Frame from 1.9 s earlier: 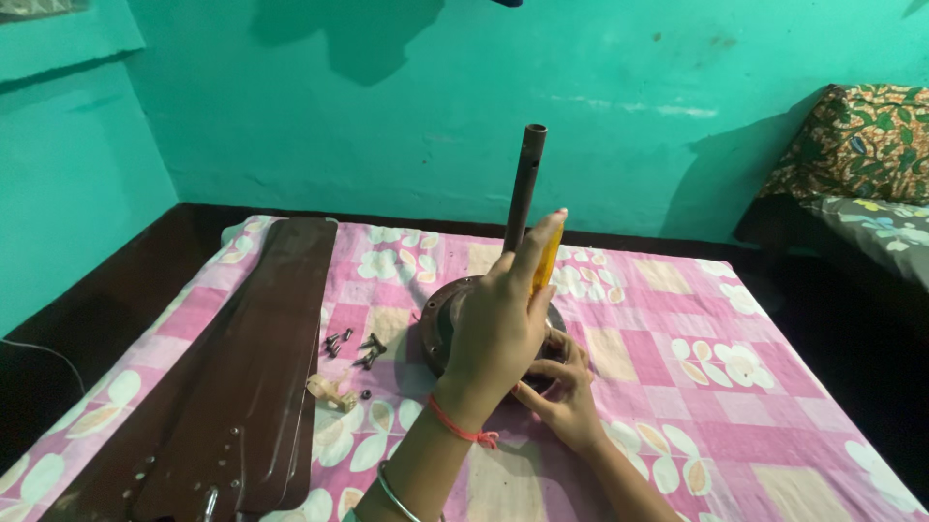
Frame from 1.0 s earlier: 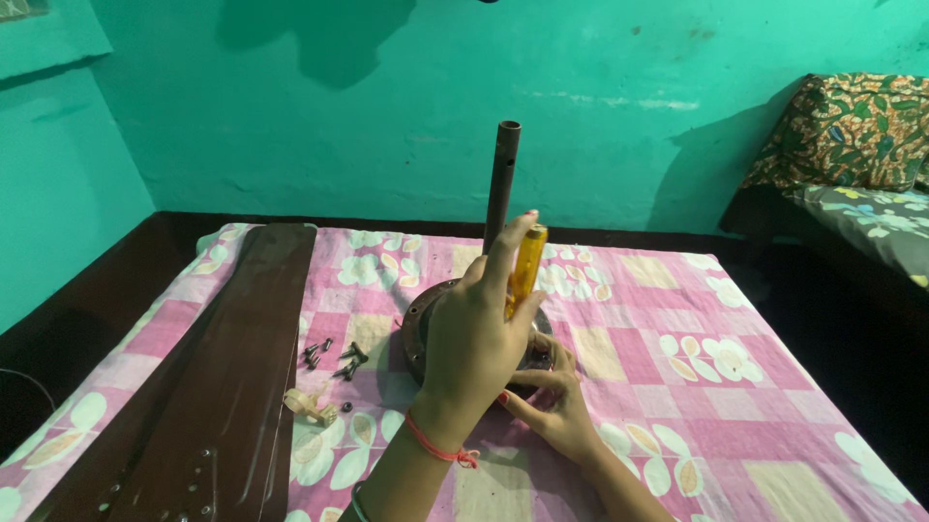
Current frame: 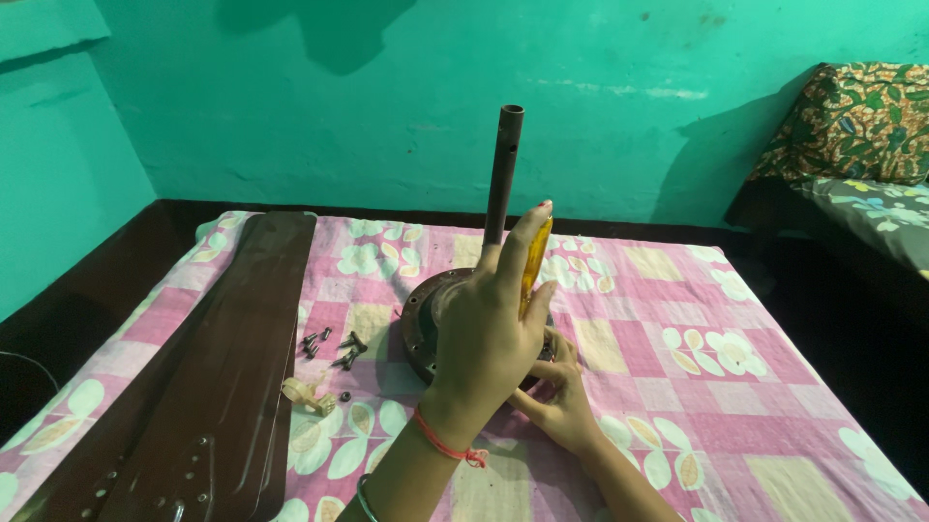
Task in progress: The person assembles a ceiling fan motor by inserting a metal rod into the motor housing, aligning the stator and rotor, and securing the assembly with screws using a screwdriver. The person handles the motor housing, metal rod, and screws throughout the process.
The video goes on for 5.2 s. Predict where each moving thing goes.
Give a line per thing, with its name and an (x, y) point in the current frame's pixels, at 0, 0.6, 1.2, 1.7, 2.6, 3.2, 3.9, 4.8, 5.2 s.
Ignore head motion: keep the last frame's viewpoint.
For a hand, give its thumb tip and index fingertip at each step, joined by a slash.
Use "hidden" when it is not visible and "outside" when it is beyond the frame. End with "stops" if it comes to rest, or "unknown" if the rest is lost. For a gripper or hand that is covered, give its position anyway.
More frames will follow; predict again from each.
right hand: (504, 394)/(501, 368) (503, 396)/(501, 369) (504, 397)/(501, 369) (506, 401)/(504, 382) (507, 404)/(503, 382) (505, 402)/(502, 375) (506, 400)/(504, 374) (503, 412)/(502, 377) (501, 413)/(501, 376)

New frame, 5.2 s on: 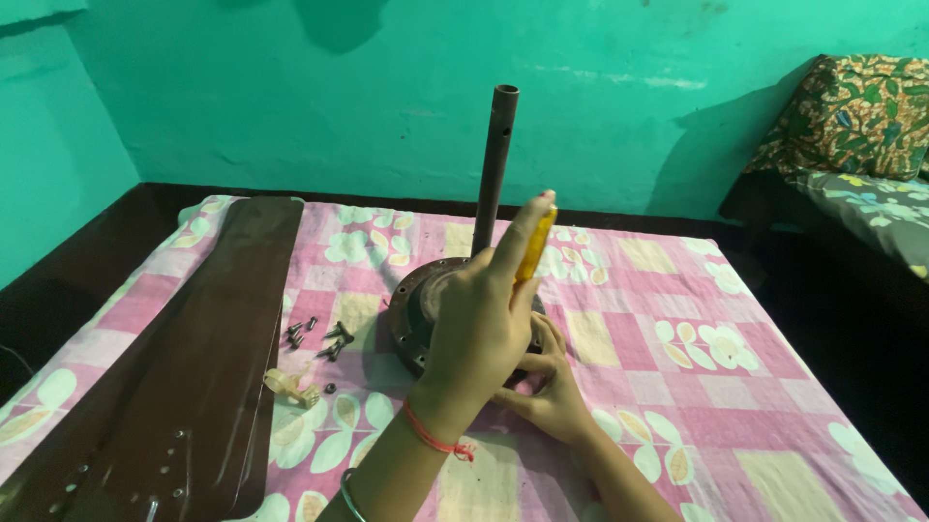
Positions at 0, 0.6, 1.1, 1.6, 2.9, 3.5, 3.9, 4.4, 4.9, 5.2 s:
yellow-handled screwdriver: (525, 267) (521, 271) (531, 275) (507, 265) (490, 448) stops
left hand: (539, 278)/(539, 195) (544, 283)/(538, 199) (555, 286)/(557, 197) (532, 277)/(518, 192) (509, 426)/(504, 417) (399, 375)/(414, 352) (438, 402)/(452, 381) (387, 370)/(400, 348) (408, 380)/(426, 361) (398, 374)/(410, 355)
right hand: (489, 403)/(490, 366) (490, 401)/(492, 364) (494, 400)/(494, 367) (491, 402)/(491, 366) (533, 356)/(534, 338) (474, 404)/(470, 375) (510, 391)/(514, 368) (490, 401)/(480, 367) (496, 398)/(502, 360) (486, 399)/(487, 368)

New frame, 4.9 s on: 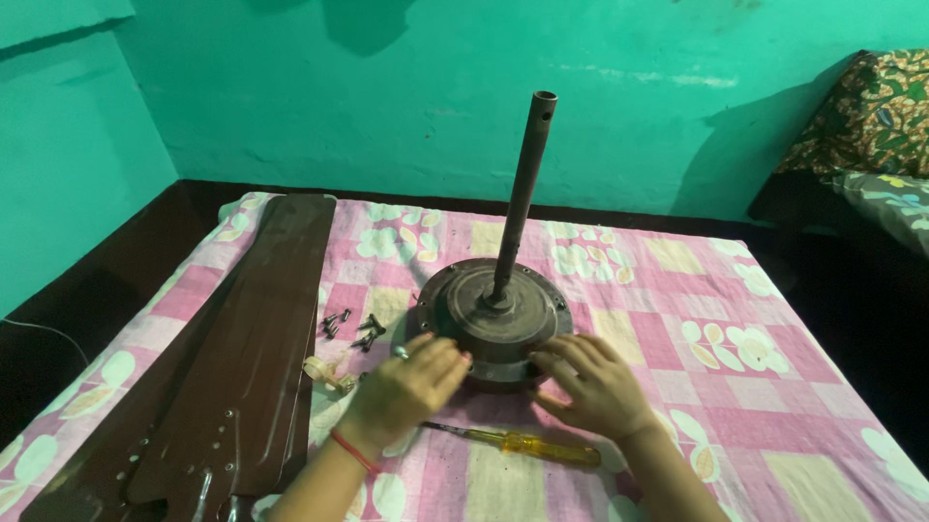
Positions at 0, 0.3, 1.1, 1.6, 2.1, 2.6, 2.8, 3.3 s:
left hand: (445, 371)/(462, 353) (435, 365)/(447, 347) (470, 390)/(468, 361) (334, 312)/(331, 309) (364, 339)/(357, 341) (366, 337)/(363, 338) (354, 330)/(352, 335) (321, 328)/(317, 329)
right hand: (529, 391)/(536, 354) (520, 392)/(521, 362) (522, 397)/(528, 363) (516, 381)/(523, 311) (521, 374)/(521, 315) stops

